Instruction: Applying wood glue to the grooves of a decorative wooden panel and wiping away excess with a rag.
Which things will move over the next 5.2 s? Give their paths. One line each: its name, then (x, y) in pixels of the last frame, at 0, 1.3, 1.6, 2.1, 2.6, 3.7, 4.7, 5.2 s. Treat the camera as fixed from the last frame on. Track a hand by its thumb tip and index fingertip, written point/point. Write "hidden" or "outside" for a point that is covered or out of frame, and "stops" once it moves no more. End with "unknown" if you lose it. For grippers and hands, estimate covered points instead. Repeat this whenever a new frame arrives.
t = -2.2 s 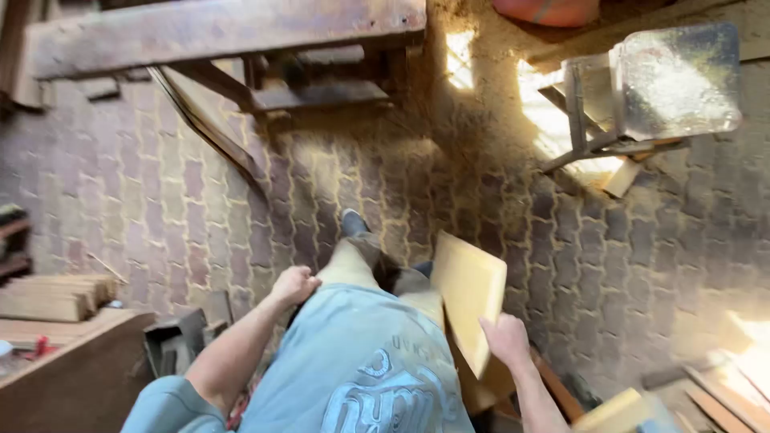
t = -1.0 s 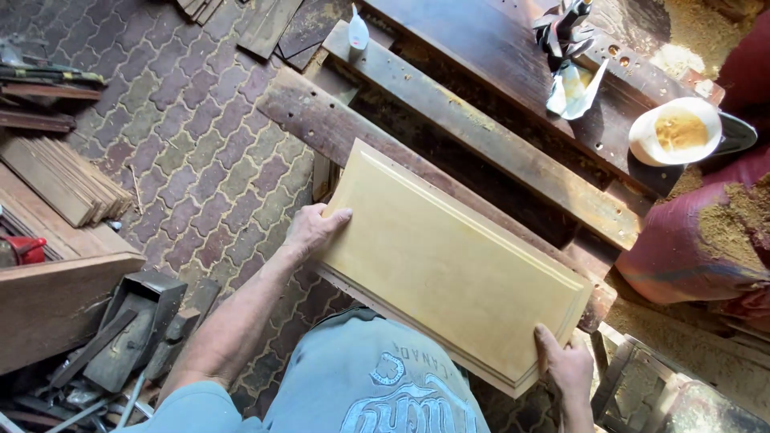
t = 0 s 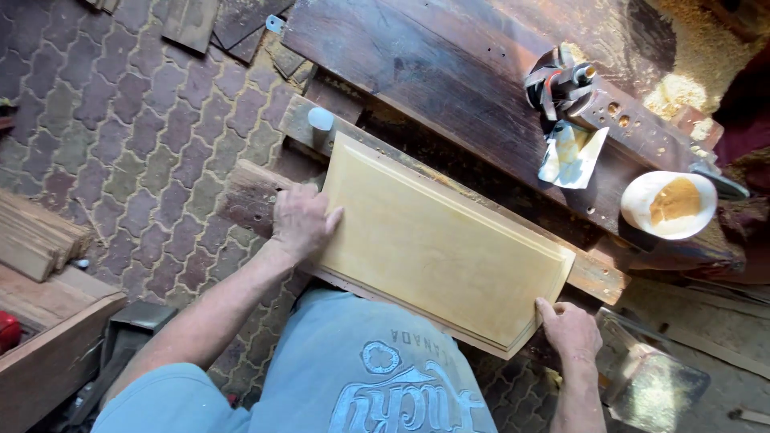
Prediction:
small white glue bottle: (320, 125) (320, 125) (320, 125) (317, 90) (313, 94) (349, 130) (402, 142) (401, 144)
left hand: (342, 215)/(320, 211) (354, 191)/(331, 183) (348, 187)/(326, 174) (334, 114)/(318, 82) (329, 117)/(319, 98) (344, 151)/(344, 146) (394, 163)/(391, 161) (393, 166)/(391, 165)
right hand: (534, 297)/(551, 310) (428, 165)/(432, 163) (422, 157)/(432, 157) (419, 156)/(424, 157) (382, 143)/(387, 144) (487, 194)/(492, 197) (491, 190)/(499, 188) (493, 189)/(501, 188)

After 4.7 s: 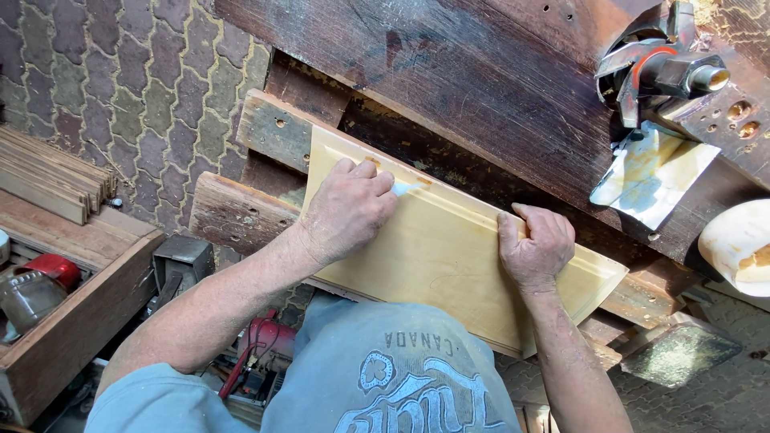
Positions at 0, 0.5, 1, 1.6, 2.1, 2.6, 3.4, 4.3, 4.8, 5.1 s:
small white glue bottle: (390, 190) (387, 190) (363, 184) (403, 213) (345, 218) (350, 212) (342, 205) (324, 182) (330, 197) (327, 202)
left hand: (381, 208)/(376, 207) (379, 211)/(377, 211) (372, 201)/(361, 210) (432, 242)/(423, 239) (372, 247)/(363, 234) (355, 232)/(343, 232) (336, 214)/(322, 211) (323, 200)/(311, 196) (324, 221)/(312, 217) (317, 225)/(303, 221)
right hand: (503, 215)/(514, 210) (506, 215)/(516, 210) (551, 226)/(549, 226) (503, 280)/(549, 260) (728, 264)/(743, 258) (712, 275)/(705, 277) (431, 188)/(432, 178) unknown

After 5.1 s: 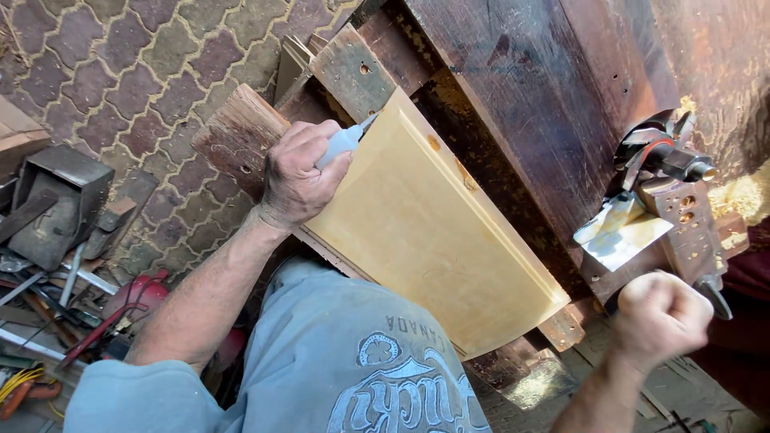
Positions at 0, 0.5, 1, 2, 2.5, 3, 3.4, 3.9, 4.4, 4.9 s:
curved pale wooden panel: (426, 229) (426, 229) (426, 229) (426, 229) (426, 229) (454, 238) (446, 292) (533, 395) (460, 348) (416, 250)
small white glue bottle: (340, 144) (333, 145) (353, 140) (407, 142) (440, 172) (374, 208) (259, 261) (288, 259) (320, 282) (266, 269)
left hand: (348, 157)/(337, 147) (337, 162)/(320, 156) (359, 154)/(349, 141) (404, 160)/(398, 158) (440, 184)/(434, 183) (384, 222)/(384, 195) (269, 266)/(266, 252) (296, 265)/(296, 245) (321, 290)/(327, 274) (268, 281)/(270, 264)
right hand: (662, 288)/(651, 284) (436, 133)/(450, 129) (435, 136)/(443, 122) (477, 236)/(518, 216) (480, 236)/(520, 215) (505, 237)/(533, 225) (495, 321)/(517, 326) outside (445, 392)/(451, 369) (397, 298)/(389, 273)

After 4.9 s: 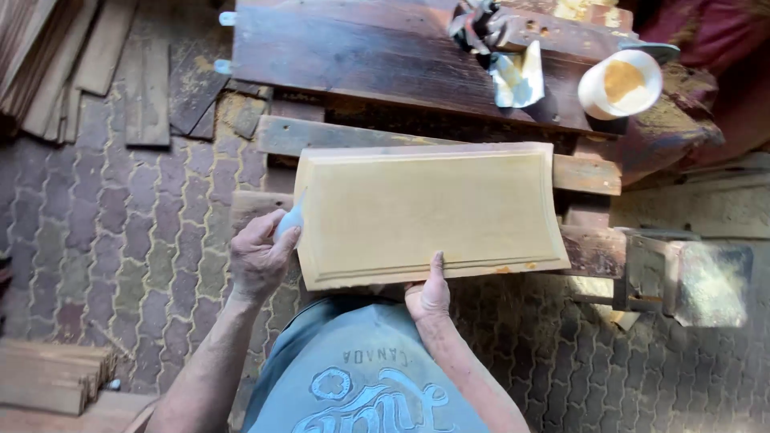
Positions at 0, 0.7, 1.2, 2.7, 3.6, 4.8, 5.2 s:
curved pale wooden panel: (428, 214) (346, 171) stops
small white glue bottle: (289, 224) (324, 202) (377, 156) (379, 152) (384, 149) stops
left hand: (295, 233)/(289, 219) (328, 200)/(327, 190) (383, 153)/(373, 147) (389, 150)/(380, 151) stops
right hand: (442, 255)/(429, 251) (576, 178)/(572, 183) (651, 79)/(654, 71) (483, 126)/(489, 125) (650, 63)/(653, 52) (486, 173)/(465, 127) (449, 174)/(430, 125)

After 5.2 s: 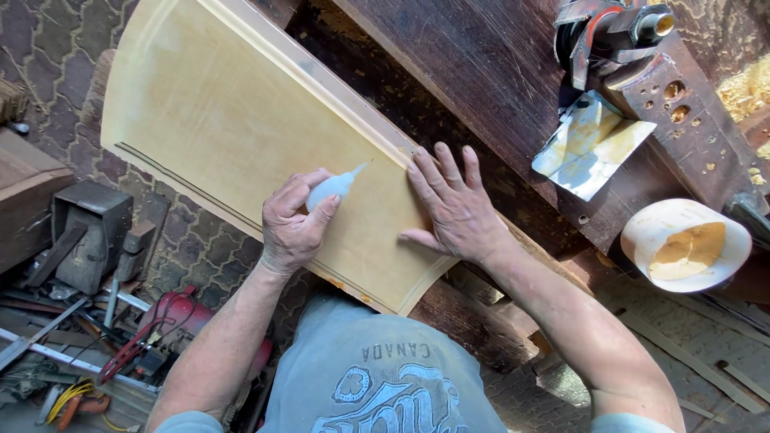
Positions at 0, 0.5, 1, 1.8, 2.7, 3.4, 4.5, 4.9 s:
small white glue bottle: (330, 191) (327, 190) (336, 187) (366, 178) (397, 198) (399, 201) (397, 204) (378, 192)
left hand: (337, 198)/(329, 180) (337, 196)/(330, 185) (340, 199)/(329, 190) (367, 191)/(354, 193) (399, 212)/(387, 214) (403, 215)/(392, 217) (400, 218)/(387, 221) (377, 206)/(367, 210)
right hand: (398, 236)/(414, 161) (421, 260)/(424, 201) (438, 269)/(452, 208) (456, 272)/(504, 228) (467, 261)/(503, 230) stops

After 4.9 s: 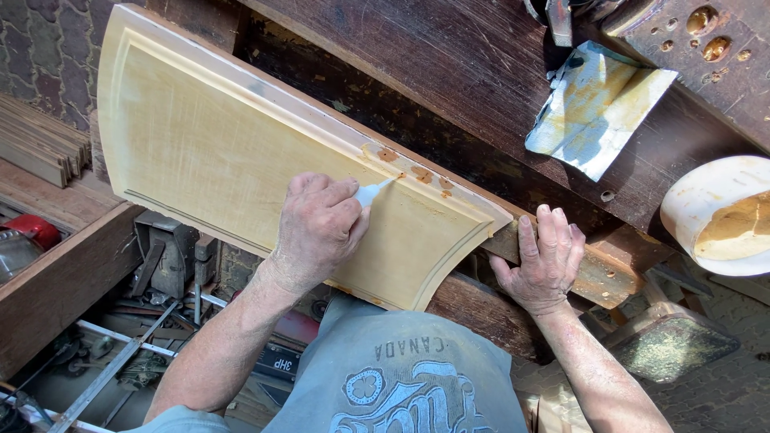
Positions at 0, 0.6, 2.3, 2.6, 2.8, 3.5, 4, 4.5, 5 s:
small white glue bottle: (363, 196) (420, 204) (168, 224) (167, 245) (208, 251) (273, 244) (286, 213) (292, 205) (292, 203)
left hand: (365, 211)/(353, 216) (418, 217)/(406, 219) (163, 223)/(157, 203) (165, 246)/(162, 230) (207, 253)/(205, 237) (279, 248)/(272, 233) (296, 221)/(277, 207) (307, 206)/(284, 197) (308, 203)/(284, 194)

